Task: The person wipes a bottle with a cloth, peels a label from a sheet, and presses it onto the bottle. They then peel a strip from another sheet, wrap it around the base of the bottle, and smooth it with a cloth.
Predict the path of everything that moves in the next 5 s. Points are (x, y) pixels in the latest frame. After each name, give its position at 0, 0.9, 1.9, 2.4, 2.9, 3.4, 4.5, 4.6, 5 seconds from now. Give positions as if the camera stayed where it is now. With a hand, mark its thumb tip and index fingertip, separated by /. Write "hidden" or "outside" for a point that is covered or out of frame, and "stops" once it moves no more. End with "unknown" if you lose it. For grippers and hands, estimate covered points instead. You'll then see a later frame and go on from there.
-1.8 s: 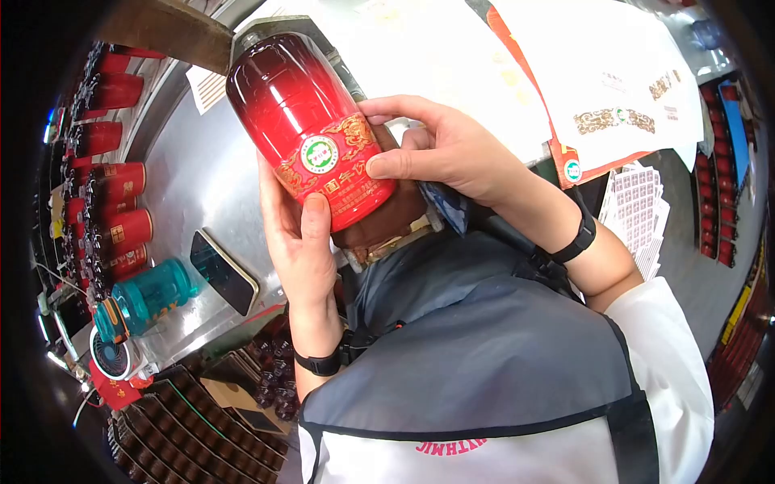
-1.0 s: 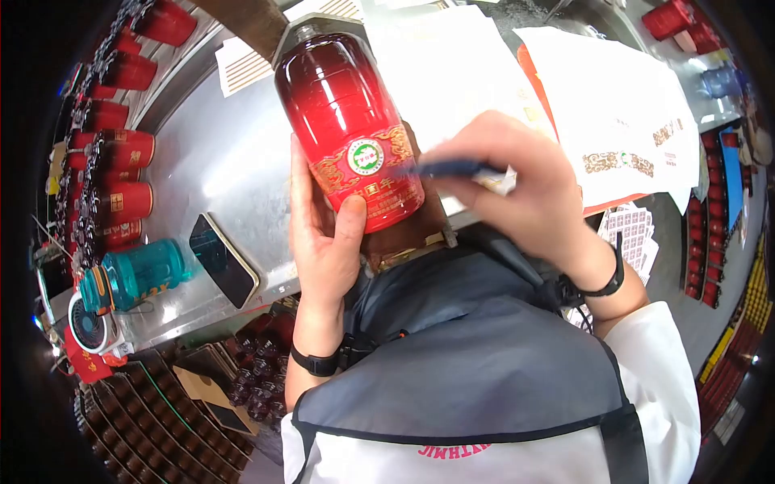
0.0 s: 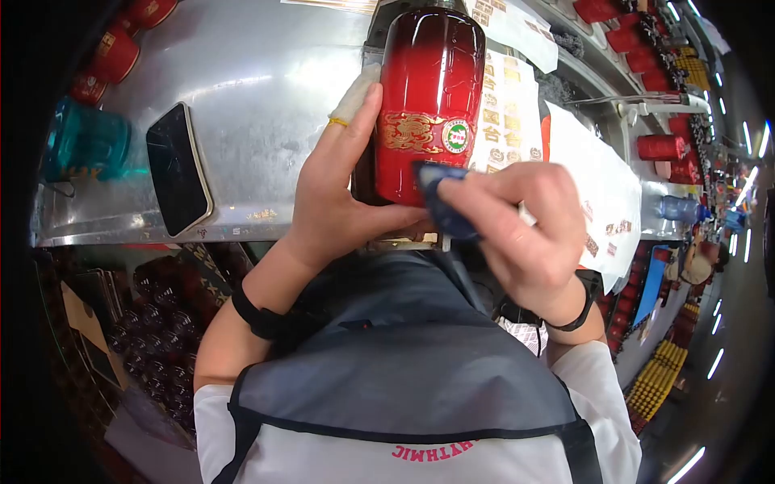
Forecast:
red glass liquor bottle: (430, 106) (428, 104) (428, 107) (430, 106) (431, 104) (432, 102) (444, 100) stops
dark blue wiping cloth: (441, 201) (424, 235) (443, 225) (495, 194) (442, 213) (565, 121) (561, 159) (558, 157) (617, 121)
gold character label: hidden hidden hidden hidden hidden (550, 138) (533, 144) (531, 144) (610, 101)
left hand: (420, 203)/(380, 85) (425, 204)/(380, 86) (417, 203)/(376, 86) (416, 202)/(379, 88) (412, 204)/(378, 92) (423, 223)/(413, 121) (433, 219)/(456, 116) (431, 220)/(418, 65) (436, 195)/(404, 46)
right hand: (480, 228)/(461, 183) (457, 239)/(436, 217) (465, 222)/(457, 197) (494, 204)/(499, 171) (480, 230)/(465, 197) (566, 124)/(576, 99) (537, 129)/(546, 121) (533, 129)/(541, 124) (613, 94)/(617, 98)

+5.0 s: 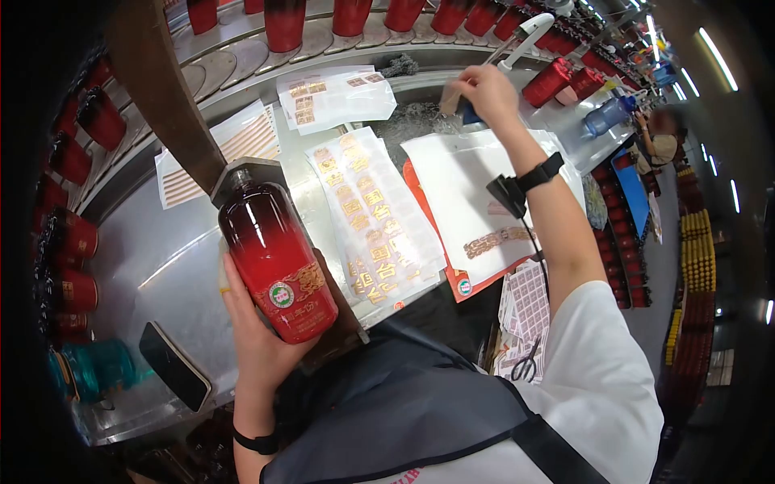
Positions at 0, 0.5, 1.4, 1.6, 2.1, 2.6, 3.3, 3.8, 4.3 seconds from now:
dark blue wiping cloth: (470, 111) (486, 94) (307, 237) (301, 237) (303, 237) (305, 226) (326, 260) (318, 247) (318, 247)
gold character label: (451, 100) (466, 79) (266, 238) stops
left hand: (322, 317)/(225, 251) (315, 326)/(220, 254) (271, 271)/(220, 226) (278, 263)/(221, 220) (281, 263)/(219, 221) (281, 264)/(222, 221) (250, 235)/(221, 201) (239, 213)/(231, 190) unknown
right hand: (449, 91)/(457, 90) (473, 62)/(480, 62) (254, 222)/(264, 208) (249, 221)/(262, 207) (250, 220)/(261, 207) (255, 192)/(253, 172) (270, 238)/(261, 187) (256, 212)/(262, 188) (256, 213)/(260, 188)

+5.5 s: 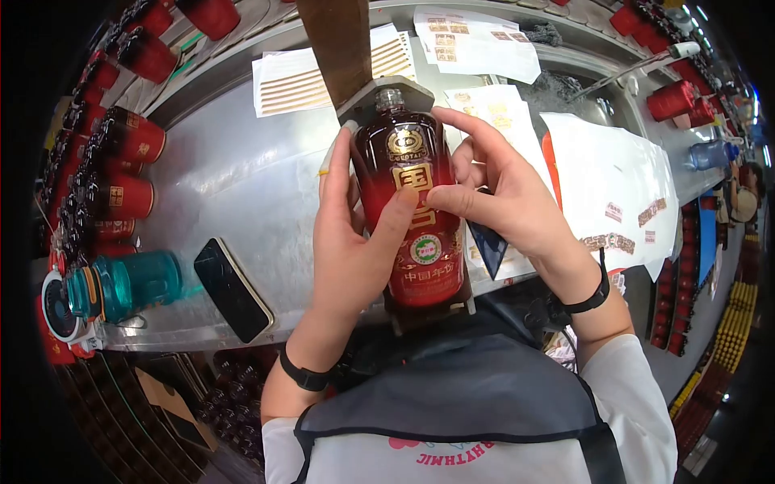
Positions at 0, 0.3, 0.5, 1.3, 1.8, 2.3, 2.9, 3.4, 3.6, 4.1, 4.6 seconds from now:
dark blue wiping cloth: (488, 243) (481, 247) (481, 247) (488, 263) (489, 258) (506, 253) (624, 134) (646, 105) (658, 134) (496, 253) (484, 260)
gold character label: (412, 177) (411, 176) (411, 175) (409, 177) (409, 175) (397, 178) (385, 184) (404, 179) (408, 175) stops
left hand: (403, 189)/(354, 137) (400, 183)/(355, 134) (398, 181)/(354, 133) (417, 205)/(362, 146) (419, 206)/(365, 145) (405, 210)/(356, 148) (389, 213)/(357, 154) (389, 203)/(354, 148) (362, 193)/(360, 152) (383, 199)/(370, 156) (404, 204)/(367, 153)
right hand: (429, 197)/(434, 123) (424, 200)/(433, 121) (423, 201)/(434, 120) (431, 225)/(437, 142) (433, 216)/(439, 141) (452, 214)/(451, 138) (625, 77)/(636, 75) (644, 80)/(651, 89) (650, 94)/(645, 98) (440, 204)/(445, 168) (430, 208)/(453, 163)

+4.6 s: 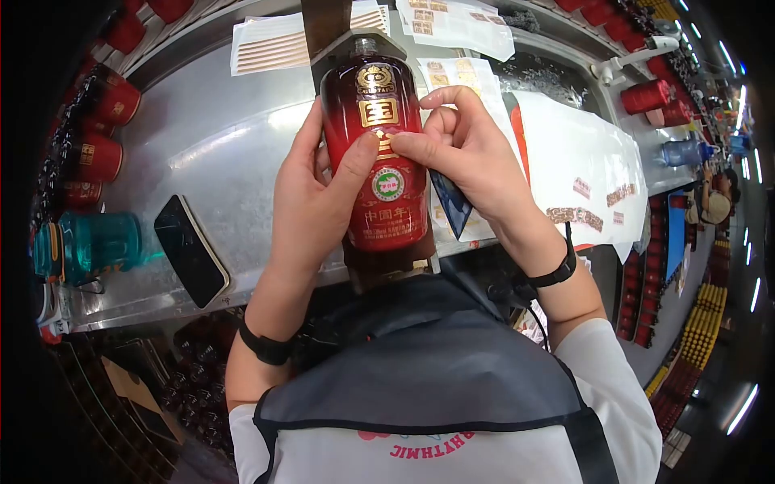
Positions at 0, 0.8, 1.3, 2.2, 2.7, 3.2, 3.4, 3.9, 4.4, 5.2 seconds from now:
dark blue wiping cloth: (452, 203) (453, 199) (452, 201) (430, 21) (430, 14) (381, 232) (373, 170) (383, 128) (406, 95) (432, 37)
left hand: (371, 138)/(338, 98) (364, 130)/(343, 97) (359, 130)/(353, 101) (382, 144)/(332, 100) (382, 146)/(332, 98) (414, 252)/(318, 132) stops
right hand: (397, 143)/(422, 108) (401, 138)/(417, 105) (397, 137)/(421, 107) (419, 38)/(421, 20) (419, 24)/(426, 4) (430, 215)/(395, 196) (432, 183)/(395, 155) (436, 154)/(399, 118) (426, 112)/(407, 83) (428, 83)/(416, 55)

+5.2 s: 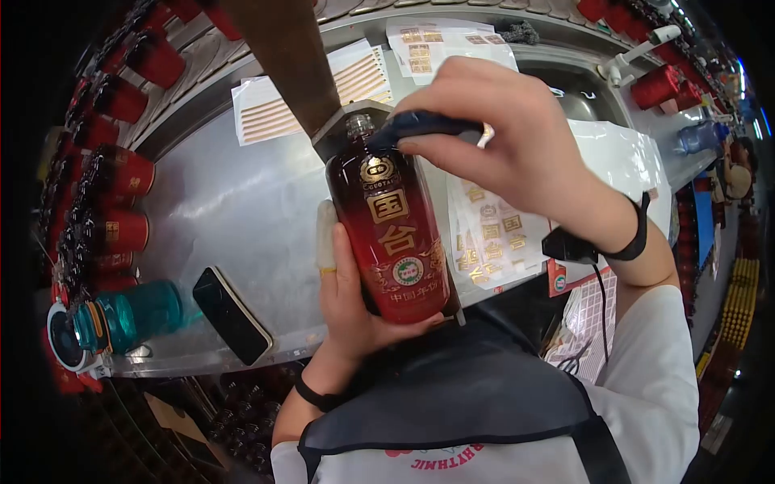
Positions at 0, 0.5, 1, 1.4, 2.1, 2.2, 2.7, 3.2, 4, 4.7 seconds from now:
dark blue wiping cloth: (418, 127) (430, 215) (400, 269) (394, 264) (420, 127) (372, 240) (399, 181) (428, 122) (510, 87) (392, 71)
left hand: (435, 317)/(333, 224) (434, 312)/(333, 227) (436, 309)/(331, 226) (434, 310)/(333, 226) (432, 306)/(334, 228) (432, 311)/(334, 226) (423, 299)/(343, 224) (431, 308)/(335, 230) (429, 319)/(333, 218) (386, 309)/(332, 225)
right hand: (422, 181)/(403, 155) (448, 220)/(432, 193) (455, 278)/(427, 259) (456, 282)/(411, 260) (421, 180)/(412, 153) (422, 239)/(394, 235) (416, 326)/(401, 314) (414, 139)/(410, 114) (503, 54)/(487, 60) (363, 69)/(382, 62)

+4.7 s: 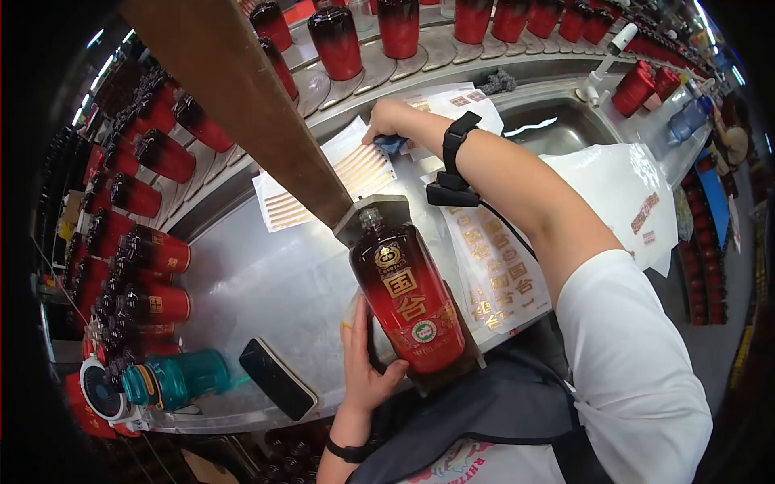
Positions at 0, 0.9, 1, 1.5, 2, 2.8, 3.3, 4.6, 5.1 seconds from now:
dark blue wiping cloth: (391, 145) (576, 287) (571, 298) (544, 354) (537, 375) (527, 401) (516, 381) (510, 379) (509, 375)
thin gold strip: (332, 163) (381, 238) (392, 253) (474, 370) (441, 372) (445, 373) (440, 364) stops
left hand: (412, 361)/(360, 298) (404, 397)/(357, 349) (464, 403)/(428, 358) (453, 374)/(455, 365) (446, 379)/(450, 372) (425, 379)/(421, 371) (419, 374)/(413, 370) unknown
right hand: (366, 148)/(381, 137) (516, 254)/(525, 243) (542, 347)/(547, 328) (509, 365)/(496, 343) (467, 389)/(454, 385) (475, 382)/(462, 375) (461, 365)/(469, 361) (457, 358)/(468, 357) (458, 354)/(465, 353)

